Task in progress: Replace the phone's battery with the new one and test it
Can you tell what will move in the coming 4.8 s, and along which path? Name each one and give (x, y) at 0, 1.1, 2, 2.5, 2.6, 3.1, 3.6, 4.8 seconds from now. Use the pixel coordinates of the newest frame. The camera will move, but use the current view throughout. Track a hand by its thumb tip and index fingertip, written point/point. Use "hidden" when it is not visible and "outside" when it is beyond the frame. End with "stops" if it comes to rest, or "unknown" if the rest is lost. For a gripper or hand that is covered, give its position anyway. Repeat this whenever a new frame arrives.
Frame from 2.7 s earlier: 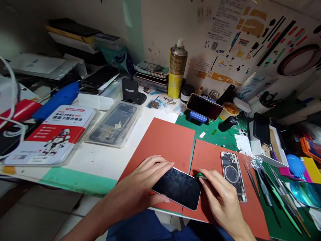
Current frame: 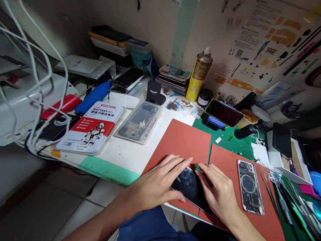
smartphone with black screen: (190, 188) (189, 189) (193, 188) (194, 188) (194, 188) (193, 187) (200, 190) (223, 182)
green pry pick: (198, 168) (192, 161) (213, 176) (214, 178) (213, 178) (220, 179) (225, 180) (267, 198)
left hand: (182, 197)/(194, 159) (179, 196)/(192, 155) (178, 191)/(192, 161) (180, 194)/(193, 161) (181, 194)/(193, 161) (179, 190)/(192, 165) (191, 196)/(207, 184) (211, 183)/(229, 162)
right hand: (200, 173)/(194, 166) (190, 163)/(184, 159) (216, 180)/(210, 175) (215, 181)/(209, 176) (216, 182)/(209, 177) (221, 180)/(214, 178) (223, 178)/(218, 185) (267, 208)/(265, 196)

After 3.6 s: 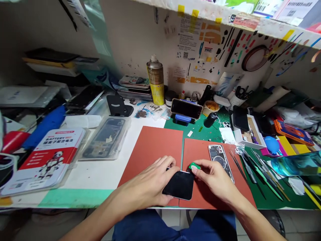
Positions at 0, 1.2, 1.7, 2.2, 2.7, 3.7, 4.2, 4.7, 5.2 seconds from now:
smartphone with black screen: (176, 184) (187, 170) (186, 173) (176, 170) (159, 175) (159, 173) (158, 172) (155, 172) (159, 173)
green pry pick: (194, 167) (208, 170) (204, 167) (209, 175) (178, 173) (177, 170) (179, 165) (182, 170) (175, 175)
left hand: (168, 192)/(181, 176) (181, 174)/(187, 152) (181, 175)/(194, 166) (178, 171)/(174, 162) (145, 173)/(144, 167) (142, 178)/(144, 172) (149, 176)/(150, 172) (155, 174)/(159, 165) (149, 174)/(159, 167)
right hand: (191, 167)/(190, 174) (214, 178)/(207, 170) (208, 172)/(203, 181) (209, 181)/(207, 176) (176, 176)/(175, 173) (175, 173)/(173, 168) (177, 169)/(172, 170) (179, 174)/(177, 169) (178, 180)/(173, 174)

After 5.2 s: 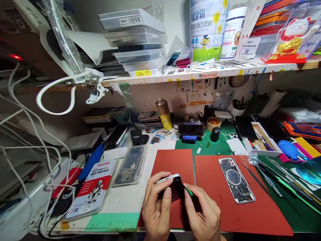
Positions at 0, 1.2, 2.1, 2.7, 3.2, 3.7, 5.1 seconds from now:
smartphone with black screen: (173, 187) (171, 188) (179, 181) (172, 200) (173, 198) (170, 193) (189, 223)
green pry pick: (189, 191) (207, 182) (208, 184) (209, 185) (209, 185) (209, 185) (179, 189)
left hand: (165, 189)/(173, 182) (162, 190)/(170, 179) (137, 195)/(153, 170) (137, 191)/(162, 168) (139, 191)/(161, 170) (154, 190)/(172, 181) (177, 214)/(183, 195)
right hand: (191, 195)/(185, 188) (205, 185)/(206, 176) (198, 172)/(195, 171) (183, 224)/(190, 195) (186, 222)/(192, 196) (186, 218)/(189, 195) (191, 189)/(179, 187)

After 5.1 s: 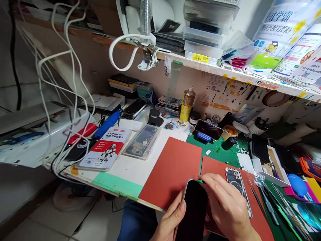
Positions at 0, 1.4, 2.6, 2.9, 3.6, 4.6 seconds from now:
smartphone with black screen: (193, 213) (194, 213) (189, 191) (187, 185) (188, 184) (187, 181)
green pry pick: (200, 181) (209, 172) (218, 172) stops
left hand: (183, 201)/(191, 187) (185, 199)/(200, 193) (185, 186)/(190, 174) (175, 197)/(187, 172) (170, 195)/(183, 172) (174, 169)/(180, 165)
right hand: (210, 185)/(200, 179) (209, 174)/(204, 170) (208, 195)/(194, 178) (203, 191)/(192, 174) (205, 192)/(194, 174) (204, 197)/(206, 189)

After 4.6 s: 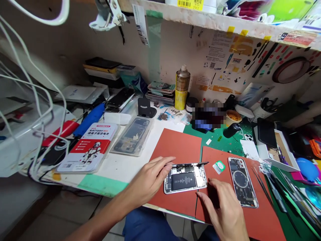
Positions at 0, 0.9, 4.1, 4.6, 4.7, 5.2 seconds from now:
smartphone with black screen: (185, 178) (180, 174) hidden hidden (178, 175) (176, 175)
dark-handled precision screwdriver: (276, 196) (276, 196) outside (295, 172) (291, 169) (227, 166)
left hand: (169, 166)/(176, 160) (160, 159)/(164, 157) unknown
right hand: (205, 193)/(208, 184) (201, 186)/(196, 182) outside (279, 168)/(289, 180) (275, 166)/(282, 179) (223, 169)/(230, 152)

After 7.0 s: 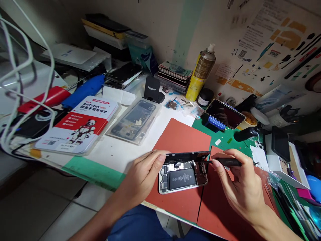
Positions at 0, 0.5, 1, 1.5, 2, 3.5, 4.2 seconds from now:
dark-handled precision screwdriver: (226, 162) (224, 162) (225, 161) (224, 160) (222, 157) (218, 158) (234, 162)
left hand: (164, 155)/(172, 156) (163, 156)/(173, 157) (163, 156)/(172, 158) (163, 156)/(172, 159) (163, 156)/(173, 157) (162, 160)/(173, 150) (170, 169)/(177, 168)
right hand: (217, 164)/(224, 152) (216, 162)/(222, 149) (215, 162)/(223, 150) (216, 161)/(222, 150) (214, 158)/(217, 156) (212, 162)/(213, 154) (225, 161)/(234, 153)

